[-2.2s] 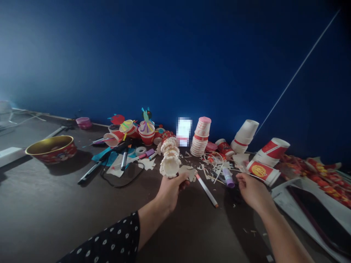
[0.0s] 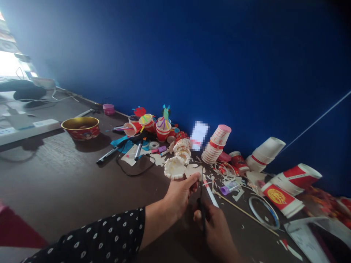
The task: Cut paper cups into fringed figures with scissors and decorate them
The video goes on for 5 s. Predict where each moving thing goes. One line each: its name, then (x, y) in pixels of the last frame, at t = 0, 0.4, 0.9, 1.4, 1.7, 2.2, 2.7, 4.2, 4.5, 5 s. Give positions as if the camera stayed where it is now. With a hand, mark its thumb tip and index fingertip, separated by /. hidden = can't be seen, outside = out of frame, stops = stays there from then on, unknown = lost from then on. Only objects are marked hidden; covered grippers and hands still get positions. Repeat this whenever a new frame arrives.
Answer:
white fringed paper cup figure: (181, 169) (182, 170) (181, 170) (181, 171) (180, 171) (183, 170) (184, 171) (193, 209) (195, 210) (196, 213)
black-handled scissors: (202, 204) (203, 204) (202, 203) (202, 202) (201, 201) (204, 200) (209, 202) (208, 205) stops
left hand: (200, 173)/(195, 179) (200, 175)/(196, 179) (200, 174)/(196, 179) (199, 174)/(195, 178) (199, 174)/(196, 178) (195, 171)/(195, 173) (192, 157)/(192, 152) (202, 183)/(196, 185) (204, 184)/(200, 184) (205, 182)/(200, 183)
right hand: (193, 209)/(194, 214) (195, 209)/(194, 214) (194, 208)/(194, 213) (194, 207)/(195, 213) (194, 206)/(195, 214) (196, 205)/(197, 213) (201, 207)/(203, 216) (202, 214)/(206, 223) (202, 213)/(203, 220) (201, 216)/(200, 222)

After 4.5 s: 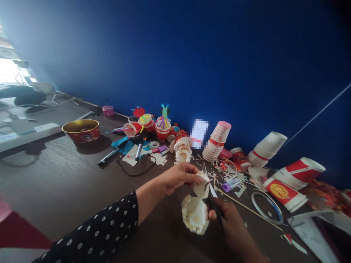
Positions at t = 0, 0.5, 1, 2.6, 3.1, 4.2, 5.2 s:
white fringed paper cup figure: (197, 207) (198, 210) (200, 214) (211, 214) (190, 193) (188, 193) (193, 195)
left hand: (206, 180)/(201, 181) (206, 179)/(201, 180) (208, 183)/(203, 179) (208, 178)/(202, 179) (199, 168)/(196, 164) stops
right hand: (205, 210)/(206, 217) (203, 213)/(203, 219) (214, 208)/(203, 212) unknown

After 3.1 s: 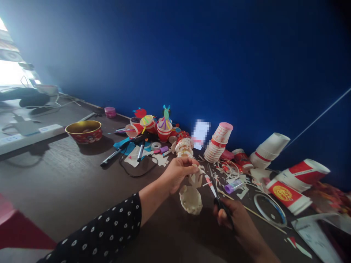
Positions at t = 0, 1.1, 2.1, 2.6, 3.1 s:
right hand: (214, 209)/(216, 217) (211, 216)/(215, 225) (209, 213)/(217, 228) (213, 211)/(213, 228) (212, 208)/(214, 225)

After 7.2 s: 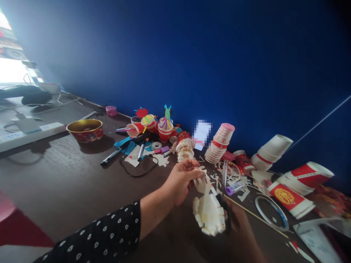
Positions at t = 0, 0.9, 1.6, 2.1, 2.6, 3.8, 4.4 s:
white fringed paper cup figure: (208, 207) (219, 188) (192, 155) (189, 157) (191, 163) (189, 169) (189, 169)
black-handled scissors: (223, 196) (246, 193) (227, 195) (215, 204) (214, 205) (214, 203) (213, 202)
left hand: (206, 173)/(198, 165) (202, 181)/(203, 176) (200, 172)/(198, 168) (200, 170)/(198, 169) (206, 175)/(201, 172) (206, 175)/(204, 178) (205, 174)/(202, 177)
right hand: (214, 208)/(210, 210) (231, 195)/(232, 204) (225, 200)/(218, 205) (212, 213)/(211, 222) (212, 218)/(209, 225) (211, 210)/(211, 221) (209, 209)/(209, 221)

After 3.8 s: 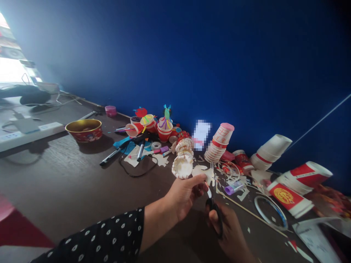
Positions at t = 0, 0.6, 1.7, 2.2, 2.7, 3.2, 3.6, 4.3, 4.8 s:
white fringed paper cup figure: (189, 169) (188, 169) (188, 167) (187, 168) (184, 163) (184, 155) (186, 155) stops
black-handled scissors: (213, 203) (213, 202) (213, 202) (212, 202) (222, 193) (216, 201) stops
left hand: (206, 176)/(203, 178) (204, 174)/(202, 177) (204, 174)/(200, 171) (205, 174)/(200, 172) (201, 171)/(195, 167) (197, 164)/(197, 163) (198, 167)/(197, 165) (200, 169)/(200, 167) (200, 166)/(199, 168)
right hand: (210, 210)/(211, 221) (209, 209)/(209, 221) (207, 208)/(210, 221) (207, 208)/(210, 222) (219, 200)/(219, 214) (209, 206)/(214, 220) (210, 206)/(215, 219) (211, 206)/(215, 216) (211, 204)/(216, 219)

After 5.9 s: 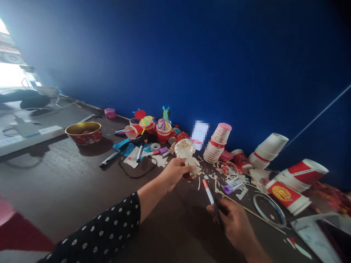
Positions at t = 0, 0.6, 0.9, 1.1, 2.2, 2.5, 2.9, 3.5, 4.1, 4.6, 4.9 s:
white fringed paper cup figure: (186, 154) (186, 154) (193, 159) (193, 158) (188, 155) (191, 155) (193, 155) (193, 155) (196, 158) (196, 161) (196, 161)
left hand: (198, 167)/(197, 168) (197, 165)/(197, 166) (202, 170)/(204, 170) (203, 171)/(203, 172) (198, 168)/(197, 168) (198, 168)/(196, 164) (198, 168)/(198, 164) (198, 167)/(197, 166) (202, 170)/(199, 165) (206, 175)/(202, 165) (206, 174)/(202, 167)
right hand: (206, 205)/(212, 216) (208, 202)/(213, 217) (212, 206)/(211, 223) (216, 206)/(212, 221) (211, 201)/(213, 217) (211, 203)/(213, 218) (208, 204)/(212, 218) (208, 207)/(214, 222) stops

